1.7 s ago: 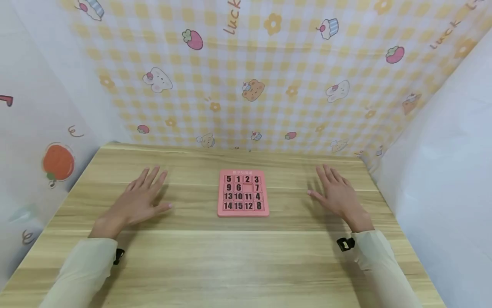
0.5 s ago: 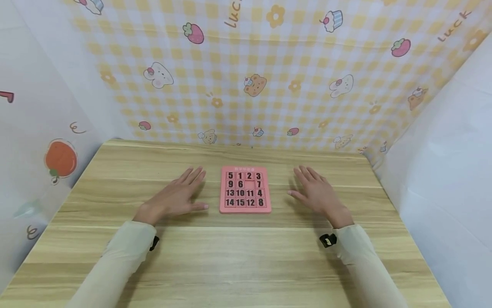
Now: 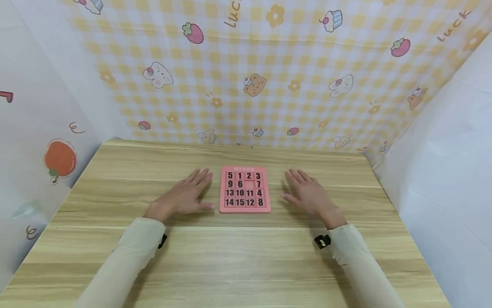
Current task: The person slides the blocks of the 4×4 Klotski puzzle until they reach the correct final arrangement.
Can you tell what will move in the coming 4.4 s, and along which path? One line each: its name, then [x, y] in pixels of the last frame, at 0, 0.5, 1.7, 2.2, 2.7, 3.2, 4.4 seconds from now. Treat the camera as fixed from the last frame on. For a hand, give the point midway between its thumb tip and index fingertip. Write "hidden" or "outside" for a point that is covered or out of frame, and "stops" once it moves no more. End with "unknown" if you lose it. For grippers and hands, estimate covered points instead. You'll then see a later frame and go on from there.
pink number 7 tile: [259, 184] [259, 184] [259, 184] [258, 183] [255, 183] [252, 184] [248, 184]
left hand: [209, 190] [217, 190] [222, 192] [222, 193] unknown
right hand: [282, 184] [273, 189] [257, 194] [256, 194] [252, 194] [250, 194] [247, 194]

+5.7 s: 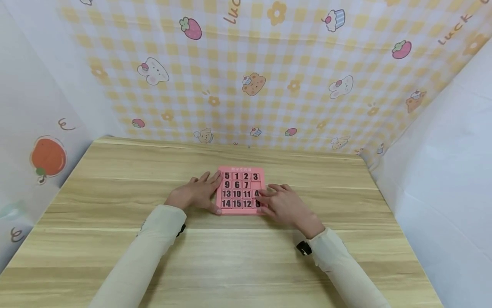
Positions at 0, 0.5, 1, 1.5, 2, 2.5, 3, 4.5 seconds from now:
pink number 4 tile: [257, 194] [257, 192] [256, 190] [256, 188] stops
right hand: [254, 205] [254, 203] [253, 201] [253, 199] [255, 196] [254, 194] [253, 193] [255, 211]

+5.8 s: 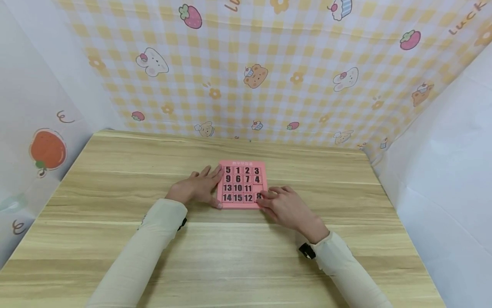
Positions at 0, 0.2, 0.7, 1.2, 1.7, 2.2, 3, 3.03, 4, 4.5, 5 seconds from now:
right hand: [256, 207] [256, 206] [255, 205] [255, 203] [256, 203] [255, 202] [253, 202] [253, 202] [254, 200] [250, 203] [246, 209]

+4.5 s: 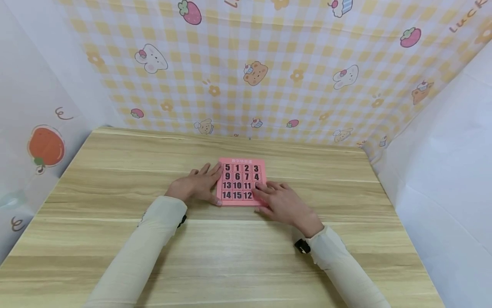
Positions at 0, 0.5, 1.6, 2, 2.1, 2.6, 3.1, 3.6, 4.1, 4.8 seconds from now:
right hand: [250, 201] [246, 207] [246, 206] [242, 208] stops

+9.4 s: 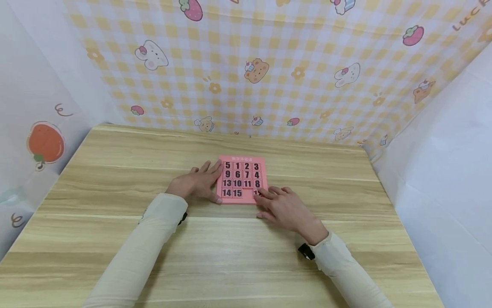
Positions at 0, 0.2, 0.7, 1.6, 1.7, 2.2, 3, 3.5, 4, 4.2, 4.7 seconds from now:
right hand: [253, 207] [253, 207] [253, 207] [247, 200] [246, 200] [240, 202] [234, 207] [233, 208] [234, 208] stops

